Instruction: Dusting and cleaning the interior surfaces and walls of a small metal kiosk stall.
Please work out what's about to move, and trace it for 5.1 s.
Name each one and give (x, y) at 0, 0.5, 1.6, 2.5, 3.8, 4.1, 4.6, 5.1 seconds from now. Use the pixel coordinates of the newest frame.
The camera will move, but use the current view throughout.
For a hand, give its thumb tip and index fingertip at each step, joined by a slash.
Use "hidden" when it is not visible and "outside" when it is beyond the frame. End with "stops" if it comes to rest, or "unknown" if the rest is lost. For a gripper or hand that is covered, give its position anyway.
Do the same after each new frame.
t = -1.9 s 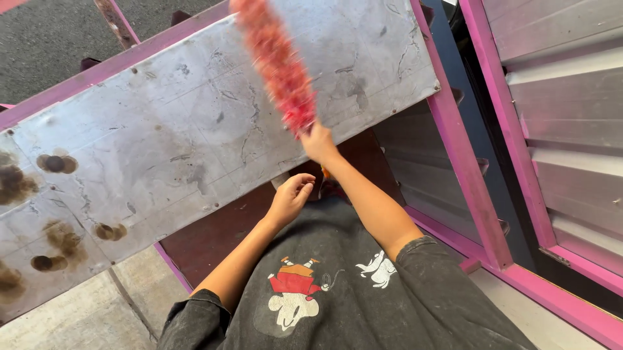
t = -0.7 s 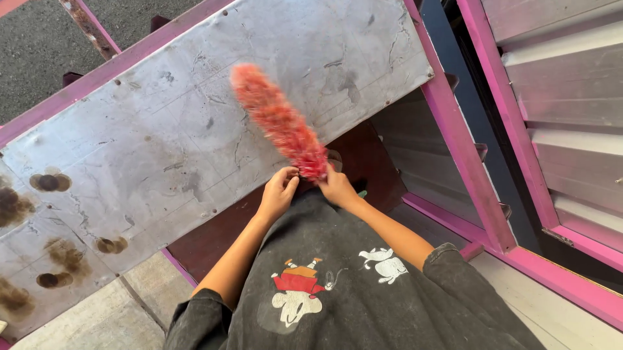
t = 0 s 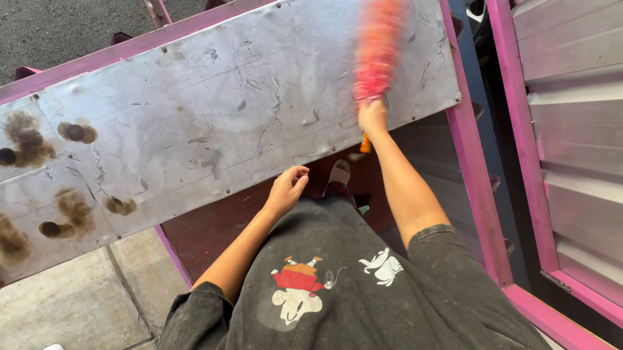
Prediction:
red-orange feather duster: (376, 60) (397, 54) (365, 103) (314, 92) (368, 36) (351, 12) outside (273, 54)
left hand: (307, 180)/(307, 171) (306, 181)/(306, 174) (296, 184)/(295, 177) (332, 195)/(326, 190) (337, 183)/(331, 177) (344, 171)/(338, 166) (339, 187)/(333, 183) (335, 191)/(329, 187)
right hand: (363, 99)/(366, 101) (371, 87)/(374, 92) (405, 133)/(407, 118) (366, 84)/(369, 71) (402, 60)/(408, 50) (372, 52)/(376, 54) (326, 27)/(329, 19) (325, 51)/(325, 48)

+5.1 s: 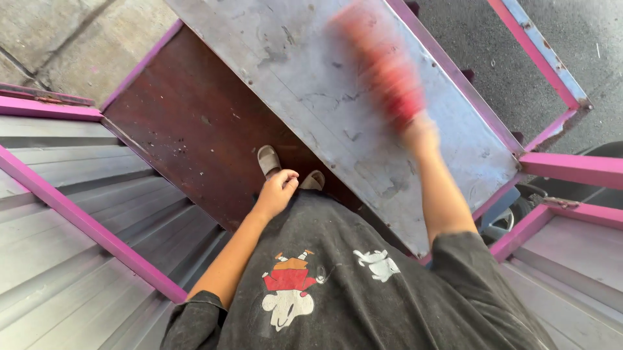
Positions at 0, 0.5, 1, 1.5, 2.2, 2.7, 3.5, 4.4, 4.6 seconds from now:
red-orange feather duster: (389, 78) (462, 76) (357, 53) (293, 94) (376, 39) (288, 88) (394, 24) (453, 160) (369, 80)
left hand: (296, 182)/(296, 176) (299, 180)/(300, 175) (296, 178)/(296, 171) (263, 149)/(265, 143) (200, 109)/(205, 106) (215, 110)/(220, 106) (226, 103)/(231, 100) (291, 103)/(295, 102) (294, 108)/(297, 105)
right hand: (411, 123)/(412, 121) (442, 104)/(448, 110) (376, 98)/(383, 94) (325, 110)/(332, 99) (368, 86)/(378, 90) (319, 112)/(330, 107) (398, 67)/(410, 73) (410, 168)/(398, 173) (361, 126)/(356, 132)

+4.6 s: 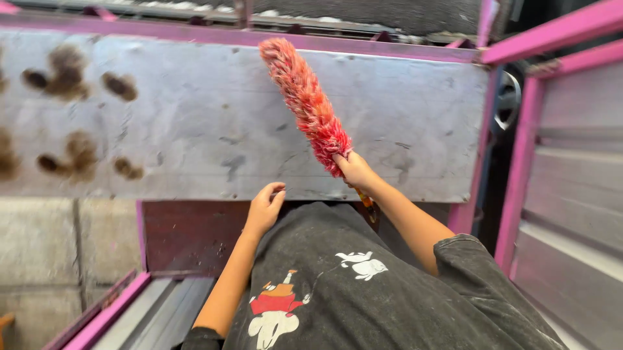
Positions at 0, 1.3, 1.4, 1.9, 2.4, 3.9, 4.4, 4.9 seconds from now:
red-orange feather duster: (313, 115) (215, 22) (185, 83) (171, 56) (145, 43) (56, 38) (18, 34) (13, 43)
left hand: (282, 193)/(281, 185) (245, 224)/(243, 217) (247, 223)/(244, 216) (241, 232)/(238, 226) (191, 244)/(191, 237) (126, 217)/(130, 210) (113, 215)/(117, 210) (3, 175)/outside
right hand: (339, 154)/(339, 160) (240, 61)/(248, 55) (239, 98)/(241, 89) (205, 83)/(212, 78) (188, 91)/(197, 82) (101, 59)/(121, 49) (74, 61)/(87, 47) (75, 81)/(88, 73)

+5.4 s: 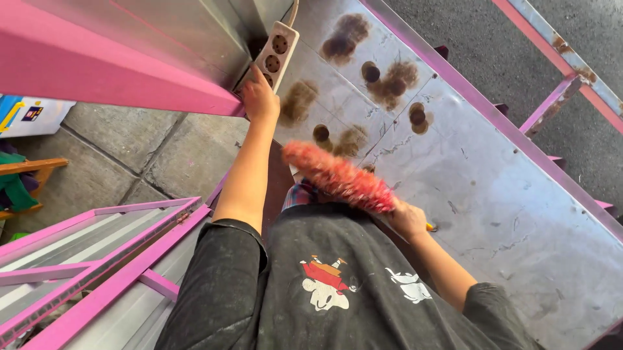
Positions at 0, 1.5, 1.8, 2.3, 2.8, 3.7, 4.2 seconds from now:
red-orange feather duster: (350, 184) (348, 62) (358, 44) (350, 30) (357, 33) (330, 102) (295, 126)
cream four-socket power strip: (272, 64) (272, 116) (269, 119) (276, 124) (268, 131) (265, 140) (284, 146)
left hand: (276, 96)/(250, 63) (281, 147)/(252, 128) (278, 152)/(251, 134) (283, 157)/(255, 139) (274, 161)/(247, 144) (268, 172)/(239, 153) (282, 181)/(255, 159)
right hand: (383, 204)/(390, 192) (371, 103)/(384, 99) (360, 93)/(371, 92) (359, 74)/(371, 73) (366, 79)/(377, 78) (353, 147)/(360, 140) (332, 161)/(339, 147)

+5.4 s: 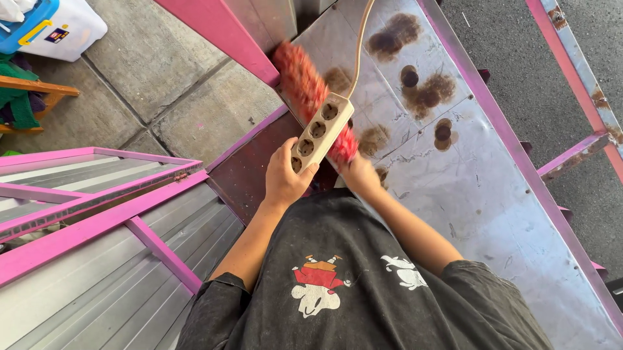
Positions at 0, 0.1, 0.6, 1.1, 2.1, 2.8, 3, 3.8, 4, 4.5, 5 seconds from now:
red-orange feather duster: (317, 107) (325, 131) (347, 125) (344, 122) (423, 54) (493, 125) (433, 97) (407, 83) (481, 132) (421, 124) (450, 1)
cream four-socket power strip: (320, 132) (319, 130) (328, 131) (322, 128) (319, 87) (326, 58) (326, 55) (313, 75) stops
left hand: (315, 164)/(296, 138) (314, 162)/(295, 137) (320, 162)/(302, 136) (316, 161)/(297, 135) (316, 120)/(294, 95) (322, 93)/(300, 66) (321, 93)/(298, 65) (313, 151)/(306, 127) (316, 167)/(309, 145) (315, 130)/(305, 110) (363, 11)/outside
right hand: (343, 157)/(352, 153) (346, 175)/(355, 170) (377, 146)/(388, 137) (374, 153)/(383, 142) (423, 111)/(432, 111) (457, 160)/(466, 166) (434, 151)/(444, 152) (412, 135)/(421, 127) (446, 161)/(451, 167) (402, 165)/(410, 165) (407, 104)/(410, 102)

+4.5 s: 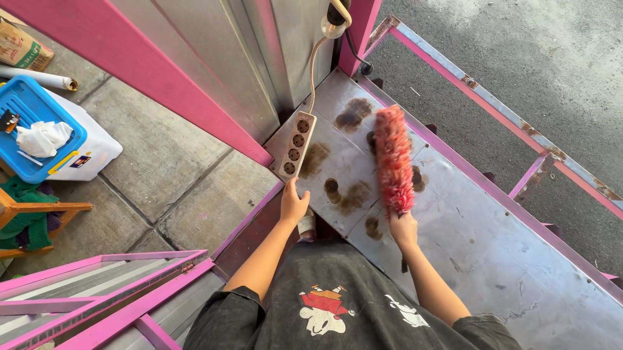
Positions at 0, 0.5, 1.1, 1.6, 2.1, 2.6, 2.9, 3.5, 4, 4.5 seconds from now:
red-orange feather duster: (395, 171) (379, 85) (371, 66) (394, 111) (373, 94) (469, 18) outside (368, 132) (350, 195) (369, 136)
left hand: (308, 192)/(297, 177) (323, 100)/(305, 77) (336, 37)/(337, 19) (328, 28)/(324, 9) (322, 38)/(320, 20) (301, 0)/outside outside (277, 22)/(280, 19) (302, 176)/(284, 151) (300, 185)/(276, 167)
right hand: (389, 208)/(397, 207) (371, 155)/(374, 153) (381, 139)/(385, 137) (403, 185)/(406, 182) (399, 169)/(405, 169) (430, 136)/(428, 139) outside (375, 186)/(377, 190) (380, 229)/(385, 217) (386, 175)/(392, 165)

